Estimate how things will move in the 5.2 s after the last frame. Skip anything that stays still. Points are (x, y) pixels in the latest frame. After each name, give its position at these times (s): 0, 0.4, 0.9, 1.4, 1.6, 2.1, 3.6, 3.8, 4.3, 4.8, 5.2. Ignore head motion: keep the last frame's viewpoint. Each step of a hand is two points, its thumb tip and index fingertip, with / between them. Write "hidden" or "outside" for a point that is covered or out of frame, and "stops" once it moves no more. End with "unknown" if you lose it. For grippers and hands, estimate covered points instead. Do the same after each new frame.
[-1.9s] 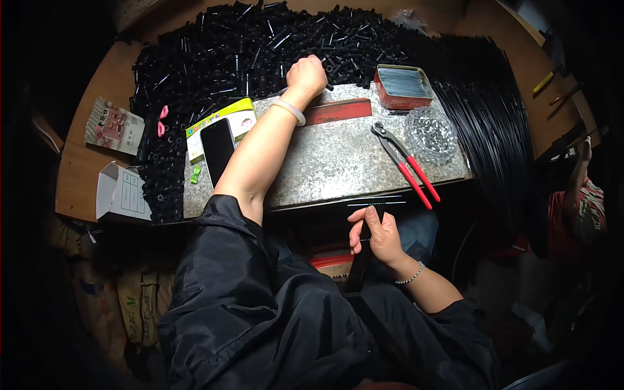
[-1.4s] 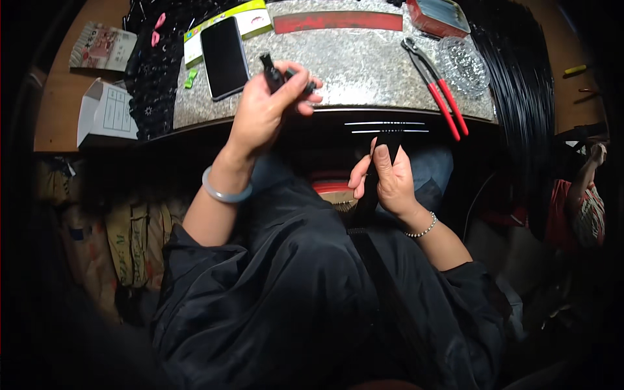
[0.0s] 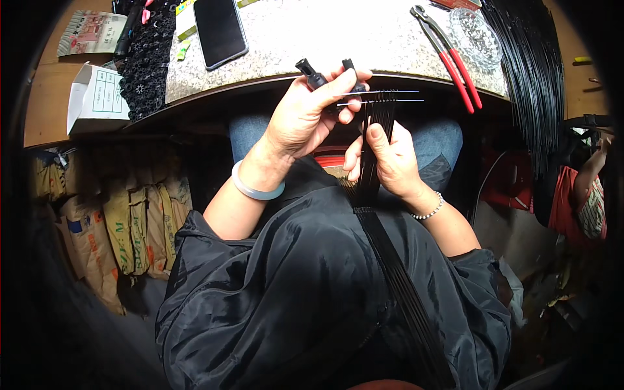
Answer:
large black plastic umbrella runner: (314, 77) (316, 77) (315, 77) (315, 76) (315, 75) (308, 93) (322, 85) (320, 90) (338, 36) (371, 54) (372, 56)
small black plastic umbrella runner: (352, 75) (356, 78) (361, 78) (360, 75) (360, 76) (368, 78) (367, 85) (368, 91) (364, 85) hidden hidden
left hand: (349, 75)/(365, 70) (350, 76)/(364, 77) (356, 81)/(365, 78) (356, 79)/(363, 75) (356, 80)/(363, 76) (335, 84)/(361, 78) (358, 103)/(359, 96) (361, 106)/(364, 101) (347, 28)/(363, 32) (375, 49)/(386, 52) (376, 53)/(384, 48)
right hand: (374, 122)/(358, 126) (374, 120)/(353, 120) (372, 120)/(354, 122) (372, 118)/(356, 122) (372, 119)/(357, 123) (373, 116)/(353, 122) (391, 114)/(349, 141) (390, 111)/(350, 151) (383, 109)/(355, 154) unknown

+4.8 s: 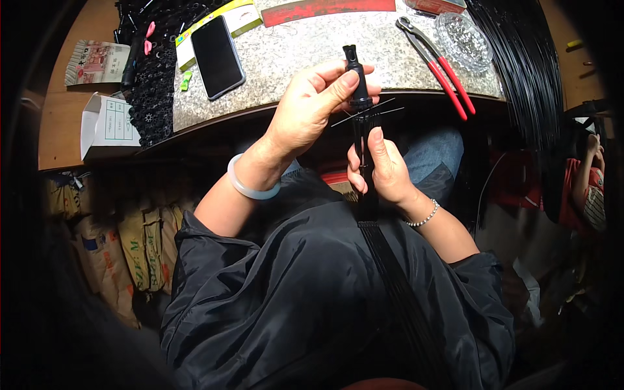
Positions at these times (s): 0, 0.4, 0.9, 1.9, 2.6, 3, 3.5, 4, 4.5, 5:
bundle of black umbrella ribs: (367, 222) (367, 221) (368, 221) (371, 220) (368, 219) (368, 217) (364, 100) (371, 84) (328, 105) (331, 107)
large black plastic umbrella runner: (356, 76) (356, 78) (357, 77) (355, 80) (368, 84) (382, 90) (355, 26) (375, 34) (339, 37) (335, 33)
left hand: (357, 72)/(371, 72) (358, 76)/(369, 68) (363, 92)/(375, 95) (361, 98)/(378, 101) (372, 131)/(377, 90) (375, 137)/(390, 111) (327, 60)/(365, 52) (386, 118)/(362, 52) (338, 75)/(337, 58) (334, 69)/(336, 54)

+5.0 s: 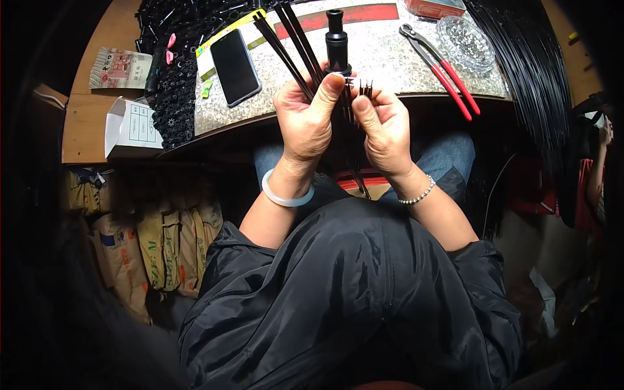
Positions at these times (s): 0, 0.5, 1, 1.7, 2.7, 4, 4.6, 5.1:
bundle of black umbrella ribs: (336, 109) (340, 118) (341, 115) (338, 115) (316, 105) (297, 86) stops
large black plastic umbrella runner: (336, 43) (346, 48) (334, 46) (323, 54) (286, 38) (280, 59) (273, 45) (277, 41)
red-handled pincers: (441, 68) (441, 68) (441, 68) (441, 68) (441, 68) (441, 68) (410, 96) (390, 96)
left hand: (337, 75)/(338, 62) (350, 80)/(353, 66) (342, 80)/(328, 61) (333, 87)/(329, 62) (264, 67)/(310, 36) (335, 71)/(342, 58) (321, 59)/(328, 49) (326, 61)/(331, 51)
right hand: (356, 96)/(349, 87) (351, 94)/(346, 89) (350, 90)/(341, 85) (347, 95)/(344, 96) (316, 152)/(323, 138) (373, 93)/(374, 100) (435, 129)/(438, 103) (430, 136)/(441, 113)

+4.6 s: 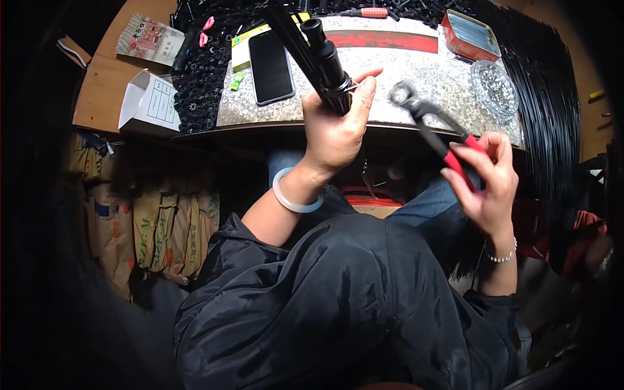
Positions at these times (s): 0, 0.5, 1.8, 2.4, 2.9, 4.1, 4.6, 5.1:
bundle of black umbrella ribs: (333, 102) (337, 101) (339, 110) (339, 112) (347, 120) (381, 126) (377, 128) (359, 118)
large black plastic umbrella runner: (325, 56) (330, 52) (340, 71) (342, 72) (357, 81) (394, 82) (391, 88) (366, 77)
red-handled pincers: (441, 135) (427, 134) (417, 168) (418, 163) (438, 168) (475, 104) (452, 104) (476, 98)
left hand: (370, 82)/(376, 72) (374, 86)/(378, 75) (387, 107)/(393, 87) (389, 113)/(397, 94) (389, 116)/(403, 92) (419, 124)/(424, 118) (413, 128)/(424, 106) (402, 108)/(409, 94)
right hand: (455, 169)/(464, 147) (453, 177)/(468, 159) (443, 234)/(430, 200) (435, 206)/(433, 149) (460, 196)/(481, 201) (410, 149)/(419, 121) (396, 143)/(403, 128) (431, 163)/(439, 147)

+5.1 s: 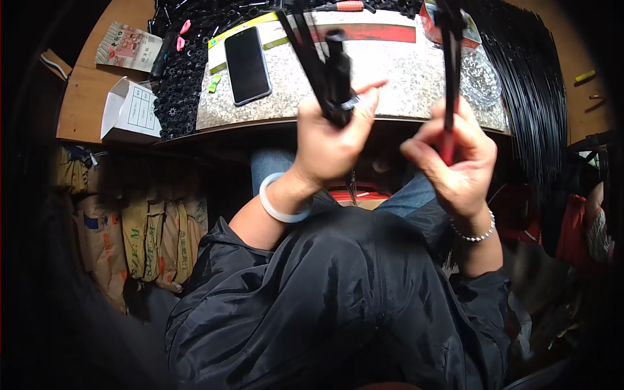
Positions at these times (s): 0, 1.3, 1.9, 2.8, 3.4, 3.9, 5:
bundle of black umbrella ribs: (333, 112) (331, 114) (335, 109) (321, 100) (346, 120) (345, 120) (348, 115)
large black plastic umbrella runner: (338, 70) (343, 70) (346, 71) (329, 68) (350, 77) (350, 79) (359, 77)
red-handled pincers: (451, 83) (407, 178) (403, 158) (477, 70) (469, 65) (488, 60) (399, 215)
left hand: (376, 99)/(384, 85) (379, 103)/(389, 87) (378, 105)/(385, 90) (373, 95)/(381, 82) (387, 103)/(395, 87) (390, 105)/(398, 90) (406, 131)/(400, 96)
right hand: (410, 153)/(417, 136) (429, 263)/(406, 220) (421, 201)/(409, 153) (481, 83)/(493, 89) (475, 78)/(483, 80) (477, 69)/(481, 68) (366, 133)/(383, 117)

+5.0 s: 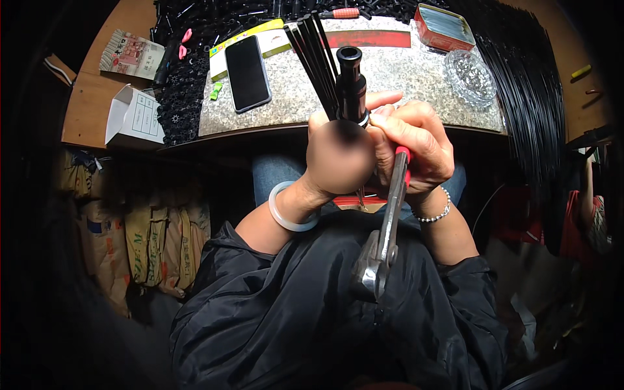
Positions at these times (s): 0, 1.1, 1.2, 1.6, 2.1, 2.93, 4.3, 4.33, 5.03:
bundle of black umbrella ribs: (341, 119) (319, 115) (334, 117) (331, 116) (324, 115) (258, 88) (415, 124) (420, 132) (391, 163)
large black plastic umbrella runner: (351, 83) (313, 67) (342, 78) (337, 72) (339, 71) (211, 57) (452, 89) (458, 94) (453, 87)
red-handled pincers: (392, 213) (410, 154) (407, 154) (405, 155) (407, 148) (413, 94) (399, 89) stops
left hand: (396, 132)/(392, 99) (360, 96)/(361, 77) (370, 106)/(374, 84) (371, 104)/(380, 91) (364, 99)/(371, 81) (280, 48)/(302, 30) (398, 143)/(408, 114) (396, 152)/(404, 120) (198, 90)/(189, 89)
right hand: (359, 136)/(373, 119) (420, 186)/(414, 181) (418, 188)/(418, 188) (421, 187)/(402, 162) (419, 181)/(414, 182) (428, 116)/(434, 97) (478, 105)/(434, 73) (490, 109)/(448, 78) (421, 99)/(430, 100)

